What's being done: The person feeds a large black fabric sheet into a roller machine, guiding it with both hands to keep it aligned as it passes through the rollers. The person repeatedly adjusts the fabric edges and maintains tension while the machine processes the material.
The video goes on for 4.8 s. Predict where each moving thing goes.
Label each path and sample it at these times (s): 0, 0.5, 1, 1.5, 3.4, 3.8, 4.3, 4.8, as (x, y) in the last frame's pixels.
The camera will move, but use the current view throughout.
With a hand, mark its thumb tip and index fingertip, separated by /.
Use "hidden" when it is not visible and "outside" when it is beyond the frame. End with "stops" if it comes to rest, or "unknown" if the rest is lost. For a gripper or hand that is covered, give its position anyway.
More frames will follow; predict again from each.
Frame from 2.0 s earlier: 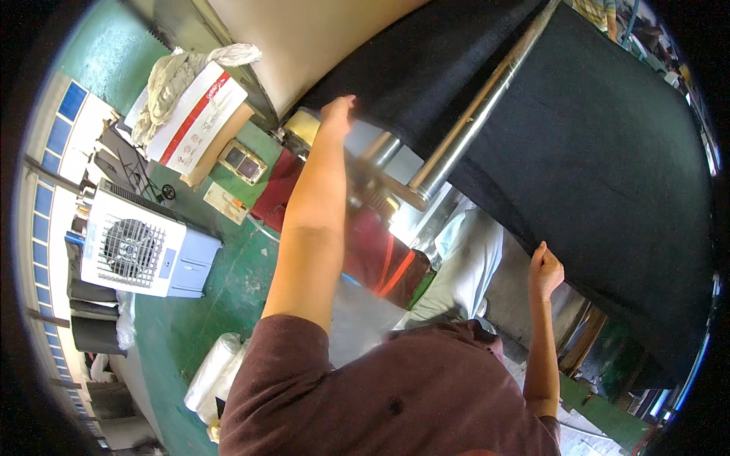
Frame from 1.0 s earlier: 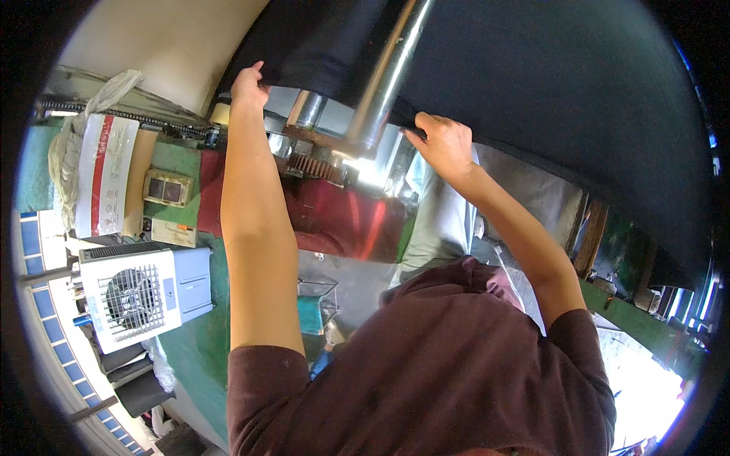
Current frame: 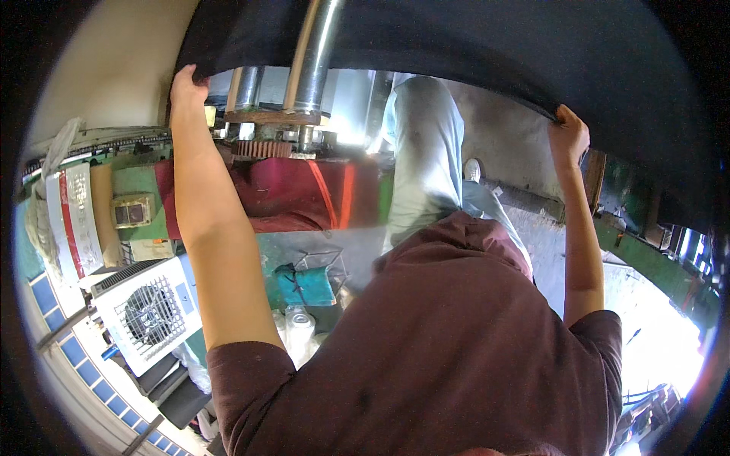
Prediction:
large black fabric sheet: (462, 36) (461, 48) (448, 27) outside outside outside outside outside
left hand: (192, 70)/(190, 64) (189, 74)/(188, 66) (201, 66)/(199, 58) (194, 72)/(193, 65) (217, 55)/(216, 64) (219, 57)/(214, 53) (209, 51)/(209, 52) (203, 62)/(202, 68)
right hand: (557, 119)/(563, 119) (500, 108)/(504, 104) (446, 94)/(450, 93) (397, 72)/(399, 68) (419, 83)/(426, 83) (393, 55)/(394, 53) (581, 116)/(584, 115) (523, 117)/(532, 121)

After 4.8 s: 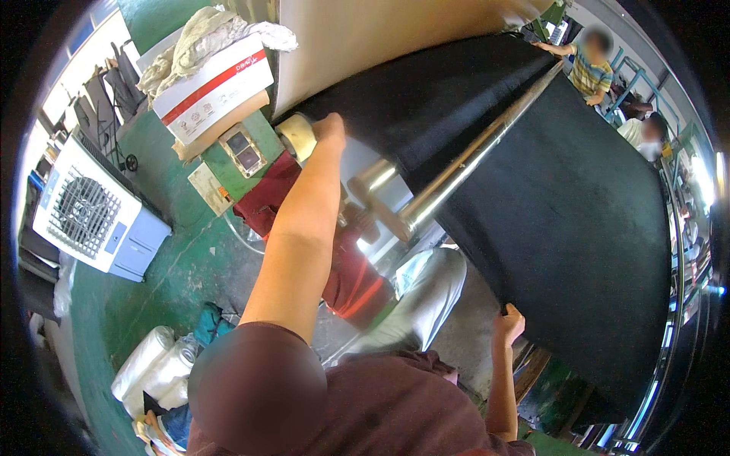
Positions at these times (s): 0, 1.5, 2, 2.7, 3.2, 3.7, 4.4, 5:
right hand: (504, 311)/(509, 316) (496, 254)/(497, 249) (529, 329)/(531, 332) (494, 298)/(497, 301) (469, 271)/(469, 272) (449, 237)/(449, 238) (538, 327)/(542, 323) (495, 306)/(499, 308)

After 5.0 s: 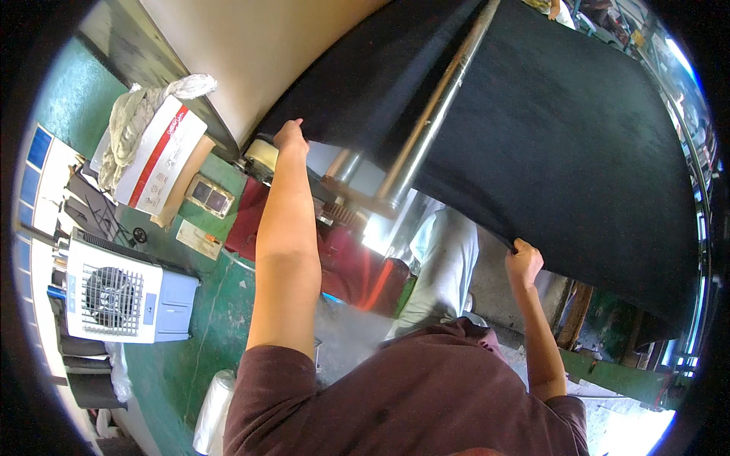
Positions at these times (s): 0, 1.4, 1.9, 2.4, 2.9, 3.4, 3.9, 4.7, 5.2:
large black fabric sheet: (508, 120) (498, 108) (501, 125) (500, 131) (503, 131) (498, 128) (497, 125) (486, 175) (479, 179)
right hand: (514, 250)/(518, 252) (501, 198)/(499, 194) (555, 266)/(558, 263) (513, 256)/(513, 254) (486, 232)/(486, 234) (440, 212)/(441, 213) (542, 221)/(542, 215) (509, 255)/(508, 250) (482, 232)/(480, 230)

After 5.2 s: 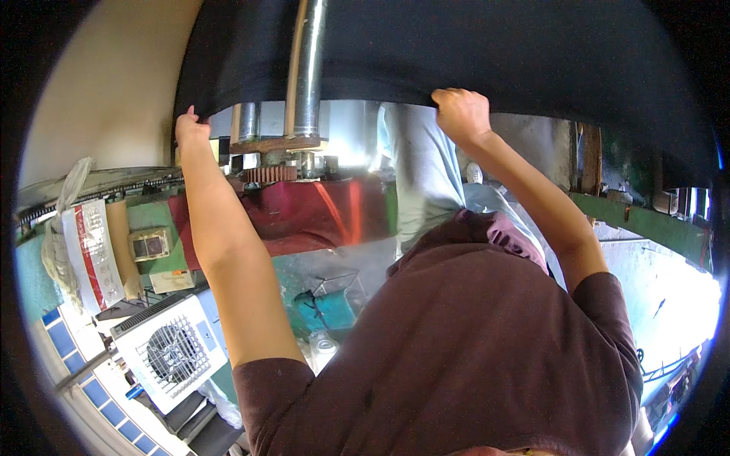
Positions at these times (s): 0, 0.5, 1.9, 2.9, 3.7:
large black fabric sheet: (416, 48) (428, 34) (406, 7) outside outside
left hand: (196, 111)/(191, 103) (200, 92)/(200, 82) (204, 94)/(205, 92) (203, 101)/(205, 91) (203, 95)/(202, 93)
right hand: (446, 105)/(442, 103) (418, 76)/(417, 72) (480, 112)/(478, 109) (375, 81)/(374, 81) (535, 115)/(536, 115)

